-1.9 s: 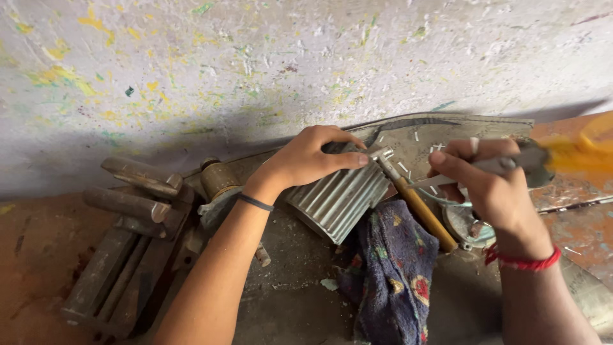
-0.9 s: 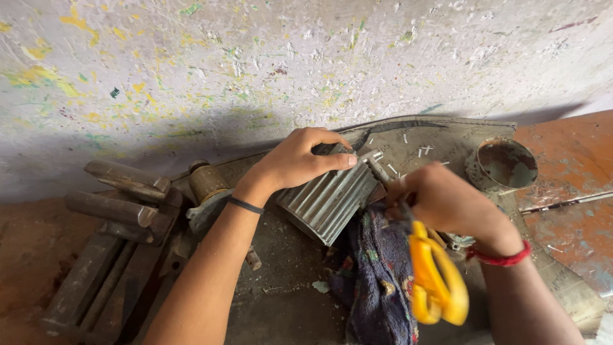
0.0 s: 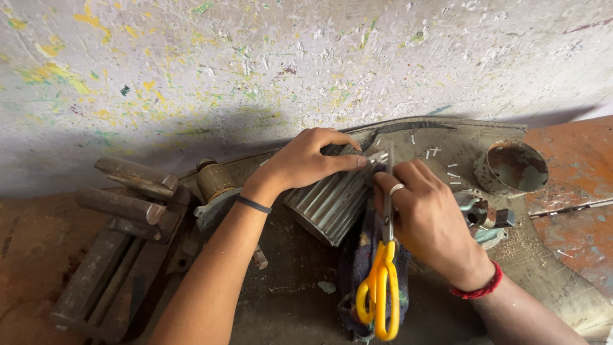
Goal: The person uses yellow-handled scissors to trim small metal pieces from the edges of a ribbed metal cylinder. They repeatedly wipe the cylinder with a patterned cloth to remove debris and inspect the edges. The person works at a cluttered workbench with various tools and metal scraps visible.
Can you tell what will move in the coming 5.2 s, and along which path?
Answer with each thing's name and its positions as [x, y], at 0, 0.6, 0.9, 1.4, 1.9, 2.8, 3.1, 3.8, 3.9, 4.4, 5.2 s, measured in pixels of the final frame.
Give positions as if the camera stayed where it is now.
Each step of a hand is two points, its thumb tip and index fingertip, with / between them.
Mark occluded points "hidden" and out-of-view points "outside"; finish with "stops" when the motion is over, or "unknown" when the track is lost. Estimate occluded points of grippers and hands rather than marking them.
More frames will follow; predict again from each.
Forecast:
yellow-handled scissors: [386, 251] [407, 234] [386, 233] [379, 223] [372, 227] [330, 292] [309, 321] [300, 323] stops
dark patterned cloth: [369, 264] [368, 256] [379, 262] [384, 268] [381, 268] [370, 249] [375, 251] [382, 263] [379, 263] [378, 259] [356, 267]
right hand: [382, 197]/[380, 179] [398, 183]/[398, 166] [374, 193]/[385, 163] [393, 188]/[387, 165] [397, 192]/[380, 168] [332, 300]/[326, 272] [322, 297]/[304, 275] [398, 187]/[392, 171] [383, 190]/[381, 171] [398, 178]/[395, 163] [333, 271]/[330, 267]

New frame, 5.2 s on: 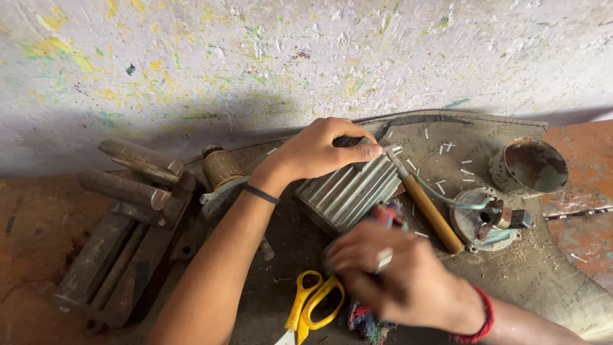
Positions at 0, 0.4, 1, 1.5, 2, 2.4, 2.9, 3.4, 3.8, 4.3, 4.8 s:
yellow-handled scissors: [303, 319] [303, 319] [303, 319] [303, 319] [303, 319] [300, 316] [301, 291] [434, 134] [439, 130] [449, 98] [471, 176]
dark patterned cloth: [372, 268] [382, 274] [393, 266] [394, 268] [381, 281] [394, 275] stops
left hand: [379, 154]/[377, 152] [381, 155]/[377, 150] [384, 156]/[378, 150] [382, 157]/[378, 151] [376, 150]/[381, 143] [378, 155]/[378, 145] [377, 156]/[377, 146] [364, 132]/[376, 89] [365, 124]/[360, 116] [359, 108]/[354, 121] [378, 151]/[377, 151]
right hand: [343, 269]/[342, 265] [386, 202]/[388, 194] [406, 166]/[414, 166] [405, 176]/[413, 184] [375, 250]/[379, 246] [329, 340]/[307, 308] [347, 301]/[329, 284] [472, 142]/[473, 132] [500, 136]/[496, 133] [570, 114]/[515, 97] [419, 163]/[417, 154]

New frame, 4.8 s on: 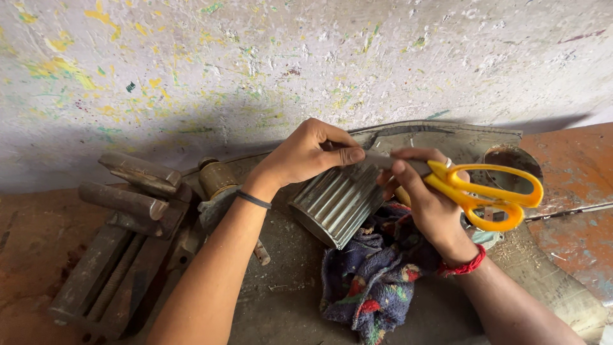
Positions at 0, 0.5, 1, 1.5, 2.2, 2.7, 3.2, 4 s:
yellow-handled scissors: [448, 179] [489, 229] [492, 235] [483, 235] [492, 187] [499, 197] [508, 220] [493, 218]
left hand: [362, 159]/[362, 159] [365, 171]/[366, 156] [365, 172]/[366, 157] [362, 188]/[363, 157] [361, 181]/[355, 152] [359, 177]/[353, 155] [358, 177]/[350, 158] [363, 176]/[354, 158]
right hand: [400, 169]/[398, 161] [434, 203]/[432, 204] [376, 198]/[380, 218] [376, 200]/[381, 209] [381, 184]/[392, 208] [383, 182]/[394, 201] [394, 193]/[421, 213] [383, 200]/[409, 218]

